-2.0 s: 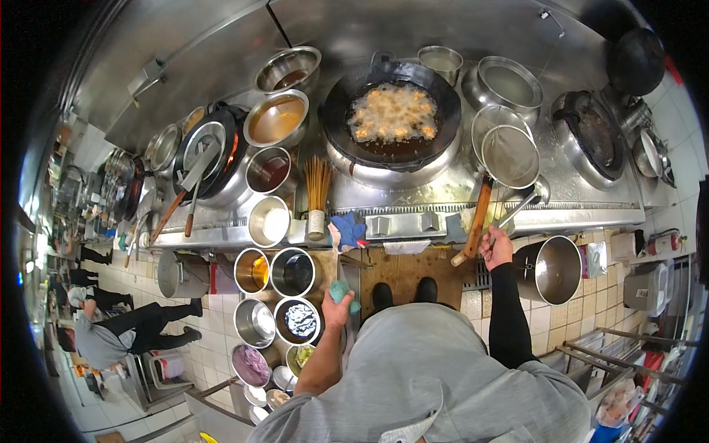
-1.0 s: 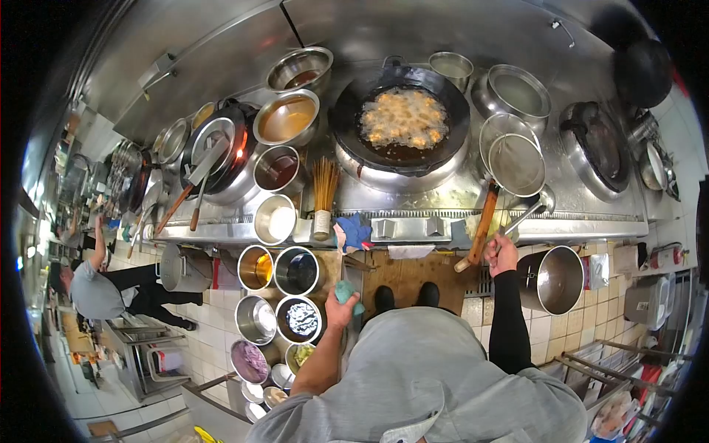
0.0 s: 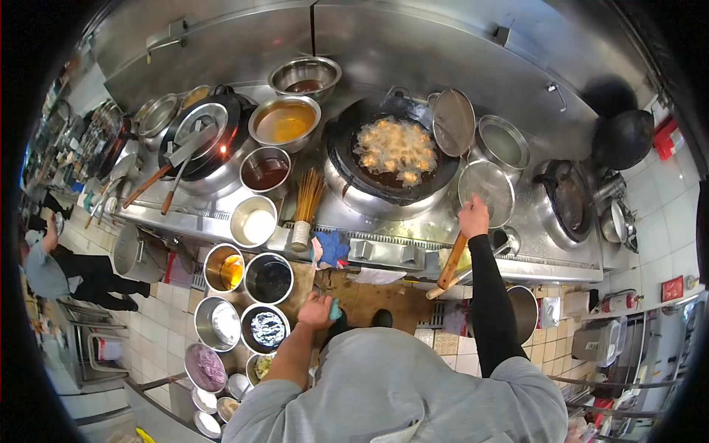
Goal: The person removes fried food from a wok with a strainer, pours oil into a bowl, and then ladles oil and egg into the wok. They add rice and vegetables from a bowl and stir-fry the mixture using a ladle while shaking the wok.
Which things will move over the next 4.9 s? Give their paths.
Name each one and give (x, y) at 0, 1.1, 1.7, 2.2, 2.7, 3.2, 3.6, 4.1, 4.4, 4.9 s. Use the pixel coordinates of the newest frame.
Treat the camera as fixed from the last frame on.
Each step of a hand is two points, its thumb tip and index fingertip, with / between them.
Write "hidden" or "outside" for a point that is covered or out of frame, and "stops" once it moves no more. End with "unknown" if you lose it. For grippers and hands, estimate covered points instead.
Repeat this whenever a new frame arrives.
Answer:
fine mesh strainer with metal handle: (454, 125) (390, 147) (415, 152) (515, 182) (520, 192) (514, 139) (447, 132) (400, 136) (411, 134) (521, 168)
wire skimmer with wooden handle: (489, 192) (489, 192) (489, 192) (489, 192) (509, 196) (501, 197) (488, 191) (485, 200) (488, 200) (501, 201)
green cloth: (335, 310) (333, 312) (334, 310) (419, 289) (450, 279) (449, 271) (439, 275) (439, 272) (440, 274) (449, 276)
golden fried food pieces: (395, 150) (367, 146) (399, 144) (492, 173) (492, 195) (486, 205) (479, 197) (480, 208) stops
left hand: (333, 319)/(329, 300) (333, 319)/(328, 303) (337, 318)/(328, 302) (421, 279)/(426, 282) (455, 271)/(455, 273) (454, 262)/(456, 267) (444, 266)/(447, 270) (445, 264)/(446, 268) (446, 265)/(446, 269) (456, 268)/(456, 274)
right hand: (469, 203)/(474, 194) (429, 203)/(424, 203) (452, 229)/(448, 226) (522, 262)/(519, 260) (521, 267)/(524, 258) (517, 241)/(518, 231) (475, 201)/(473, 196) (437, 197)/(434, 196) (448, 197)/(447, 197) (536, 256)/(531, 248)

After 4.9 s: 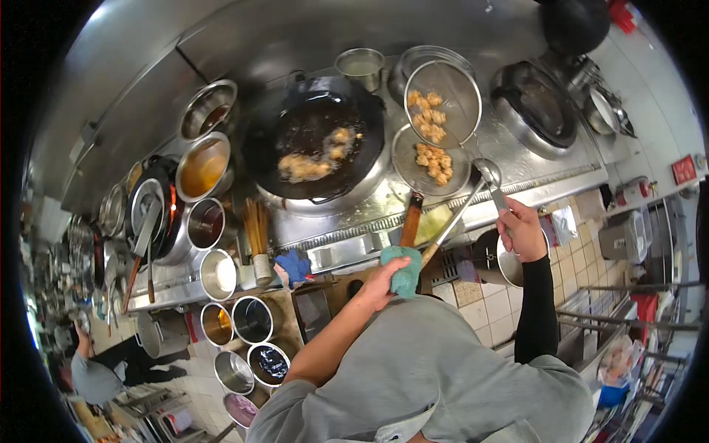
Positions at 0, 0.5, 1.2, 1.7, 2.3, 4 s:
fine mesh strainer with metal handle: (444, 106) (448, 137) (342, 116) (297, 157) (413, 103) (527, 175)
wire skimmer with wooden handle: (430, 162) (432, 161) (419, 165) (423, 165) (432, 165) (468, 153)
green cloth: (402, 269) (404, 270) (399, 270) (396, 270) (392, 254) (409, 256)
golden fried food pieces: (434, 162) (430, 160) (421, 162) (427, 160) (430, 163) (479, 157)
left hand: (405, 259)/(411, 261) (406, 259)/(413, 260) (403, 260)/(410, 261) (399, 260)/(407, 261) (390, 237)/(410, 242) (417, 244)/(421, 253)
right hand: (502, 212)/(495, 201) (502, 238)/(502, 222) (420, 165)/(422, 171) (380, 195)/(377, 191) (497, 207)/(487, 199) (490, 265)/(485, 261)

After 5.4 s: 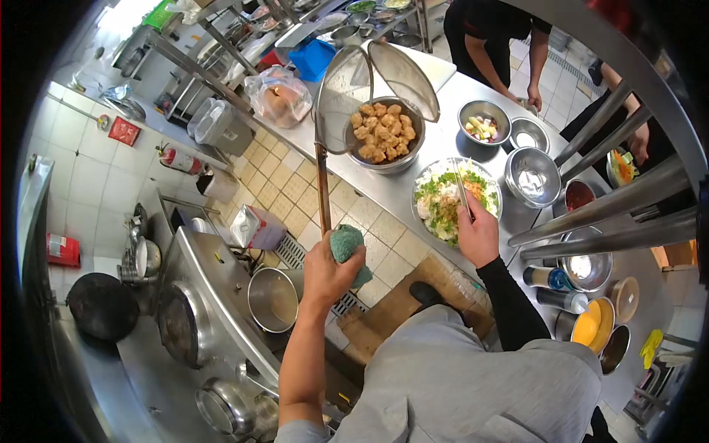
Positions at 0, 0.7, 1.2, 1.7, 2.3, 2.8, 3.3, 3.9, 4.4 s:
fine mesh strainer with metal handle: (405, 83) (230, 240) (245, 428) (259, 419) (256, 408) stops
wire skimmer with wooden handle: (341, 102) (218, 309) (268, 415) (259, 413) stops
green cloth: (349, 250) (301, 420) (305, 441) outside outside outside outside outside outside
long metal ladle: (266, 396) (266, 396) (266, 396) (266, 396) (261, 395) (259, 390) (255, 373) (244, 375) (255, 384)
left hand: (359, 248)/(348, 241) (295, 420)/(299, 410) (299, 442)/(300, 433) outside outside outside outside outside outside
right hand: (462, 209)/(465, 191) (336, 284)/(337, 274) (288, 433)/(287, 429) (297, 419)/(297, 414) (293, 405)/(302, 401) (299, 397)/(299, 393) (302, 376)/(302, 373) (292, 381)/(293, 378) (306, 395)/(307, 393)

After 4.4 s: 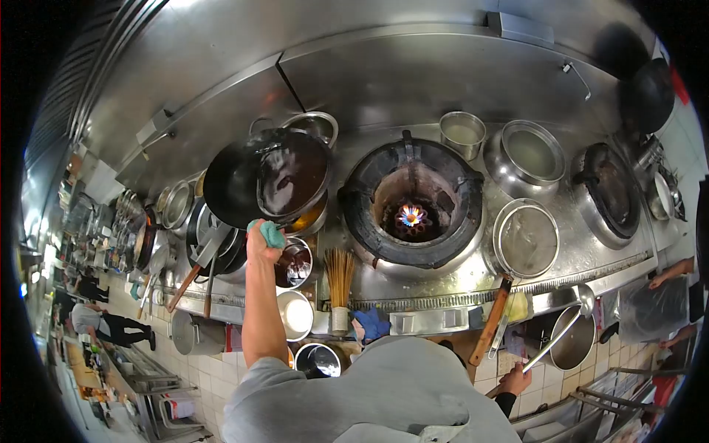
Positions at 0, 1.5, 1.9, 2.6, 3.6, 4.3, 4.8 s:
green cloth: (269, 234) (225, 169) (228, 169) (352, 267) (400, 307) (380, 317) (382, 317)
black wok: (267, 179) (249, 139) (252, 134) (391, 198) (417, 206) stops
long metal ladle: (568, 324) (571, 339) (578, 343) (602, 322) (449, 213) (283, 236) (303, 213)
left hand: (263, 219)/(263, 222) (227, 153)/(229, 158) (227, 156)/(224, 163) (357, 255)/(359, 259) (397, 299)/(393, 296) (379, 330)/(366, 315) (382, 328)/(365, 314)
right hand: (519, 363)/(520, 365) (518, 373)/(518, 375) (523, 377)/(524, 379) (546, 376)/(547, 377) (470, 332)/(469, 314) (310, 269)/(311, 269) (334, 250)/(326, 248)

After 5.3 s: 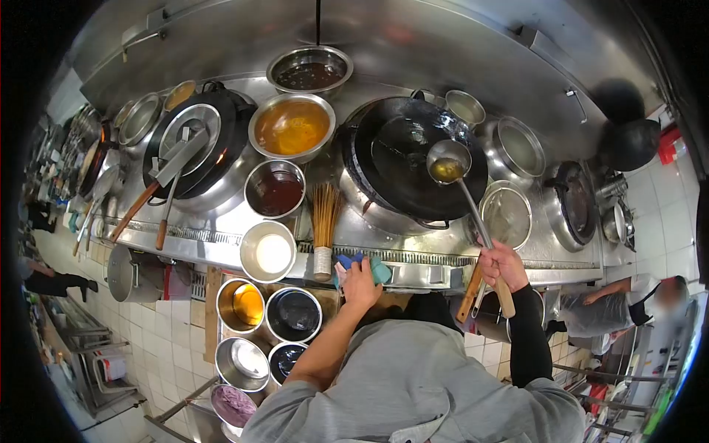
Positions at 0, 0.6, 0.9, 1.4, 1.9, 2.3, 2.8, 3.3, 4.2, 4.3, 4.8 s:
long metal ladle: (464, 190) (451, 147) (361, 140) (410, 143) (518, 185) (499, 193) (408, 422) outside outside outside outside
left hand: (380, 286)/(366, 259) (378, 294)/(356, 266) (373, 306)/(356, 284) (383, 326)/(370, 312) (413, 369)/(397, 363) (435, 406)/(425, 403) outside outside outside outside outside
right hand: (486, 248)/(482, 244) (448, 201)/(448, 198) (369, 186)/(371, 182) (426, 213)/(417, 204) (515, 241)/(515, 236) (499, 248)/(500, 245) (457, 409)/(452, 411) outside outside outside outside

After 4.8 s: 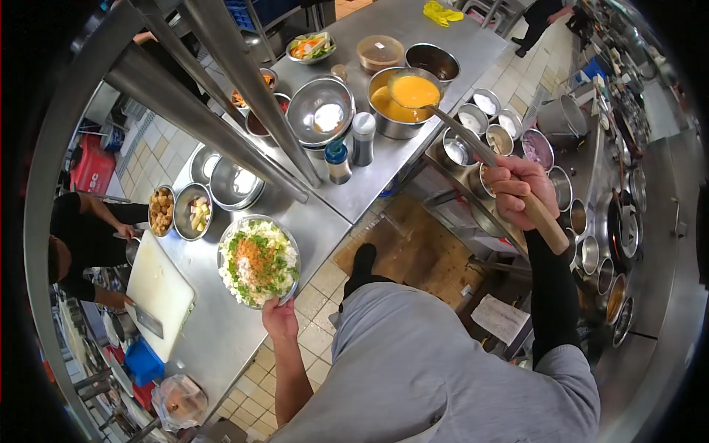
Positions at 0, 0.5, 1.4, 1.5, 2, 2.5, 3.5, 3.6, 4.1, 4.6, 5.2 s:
long metal ladle: (444, 117) (445, 119) (613, 334) (613, 364) (579, 407) (579, 399) (581, 381) (584, 379) (580, 385) (573, 389) (583, 378)
bowl of rice and chopped vegetables: (258, 261) (312, 254) (542, 274) (551, 296) (546, 325) (532, 294) (526, 273) (527, 273) (531, 283) stops
left hand: (275, 300)/(270, 287) (305, 301)/(294, 275) (526, 284)/(531, 264) (537, 305)/(544, 287) (537, 328)/(548, 313) (521, 297)/(530, 282) (508, 277)/(519, 259) (509, 277)/(520, 261) stops
right hand: (502, 155)/(503, 164) (503, 164)/(500, 170) (589, 398)/(591, 385) (587, 415)/(590, 405) (564, 421)/(562, 424) (556, 408)/(556, 406) (561, 386)/(558, 388) stops

